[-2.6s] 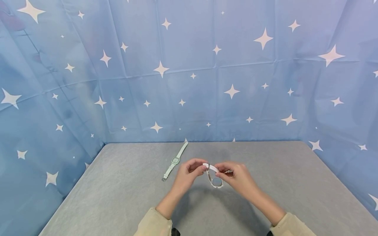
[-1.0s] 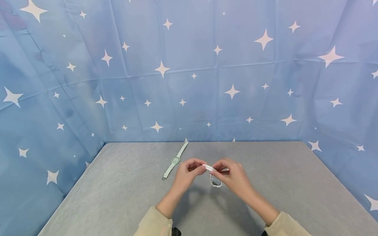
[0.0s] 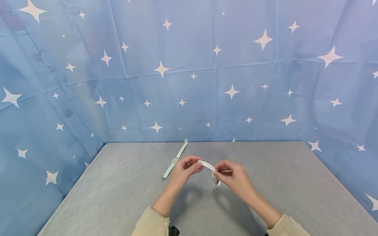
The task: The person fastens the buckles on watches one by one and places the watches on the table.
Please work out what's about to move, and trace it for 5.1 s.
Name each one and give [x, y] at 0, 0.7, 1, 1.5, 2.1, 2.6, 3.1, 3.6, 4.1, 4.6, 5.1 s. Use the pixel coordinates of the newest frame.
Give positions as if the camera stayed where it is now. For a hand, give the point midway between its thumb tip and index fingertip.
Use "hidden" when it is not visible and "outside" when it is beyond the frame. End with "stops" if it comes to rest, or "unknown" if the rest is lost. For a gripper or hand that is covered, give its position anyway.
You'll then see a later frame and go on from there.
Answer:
white wristwatch: [215, 176] [211, 177] [211, 178] [210, 181] [209, 182] [208, 183] [207, 183] [207, 182] [208, 181] [210, 180] [209, 177]
left hand: [207, 163] [215, 171] [216, 172] [218, 174] [217, 175] [217, 176] [217, 176] [216, 174] [215, 173] stops

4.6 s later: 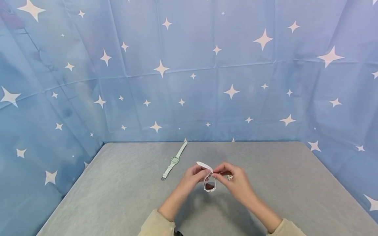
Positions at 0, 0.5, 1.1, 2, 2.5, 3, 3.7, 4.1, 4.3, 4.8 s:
right hand: [217, 174] [219, 170] [218, 170] [218, 170] [219, 164] [219, 166] [219, 169] [220, 170] stops

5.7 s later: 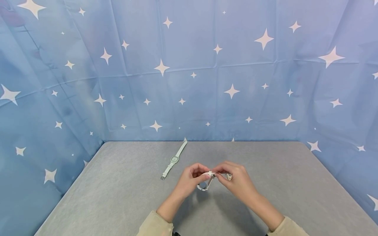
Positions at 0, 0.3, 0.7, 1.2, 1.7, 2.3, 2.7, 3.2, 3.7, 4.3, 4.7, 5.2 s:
white wristwatch: [206, 182] [207, 182] [206, 179] [206, 179] [206, 179] [209, 175] [211, 174] [209, 174] stops
left hand: [215, 174] [216, 174] [214, 172] [215, 173] [214, 173] [212, 171] [212, 171] [210, 171] [211, 172] [209, 171] stops

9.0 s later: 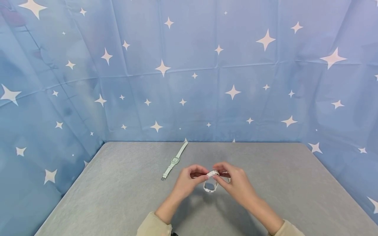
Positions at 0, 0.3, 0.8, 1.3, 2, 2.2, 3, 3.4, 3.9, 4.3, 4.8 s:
white wristwatch: [211, 182] [210, 180] [210, 178] [209, 177] [213, 173] [213, 172] [213, 162] [212, 158] [212, 160] [212, 170] [211, 171]
left hand: [214, 175] [212, 173] [209, 171] [208, 171] [212, 172] [213, 172] [213, 161] [213, 157] [213, 160] [213, 170] [211, 170]
right hand: [218, 174] [218, 174] [217, 175] [217, 177] [222, 170] [222, 168] [222, 159] [221, 155] [220, 159] [217, 167] [218, 167]

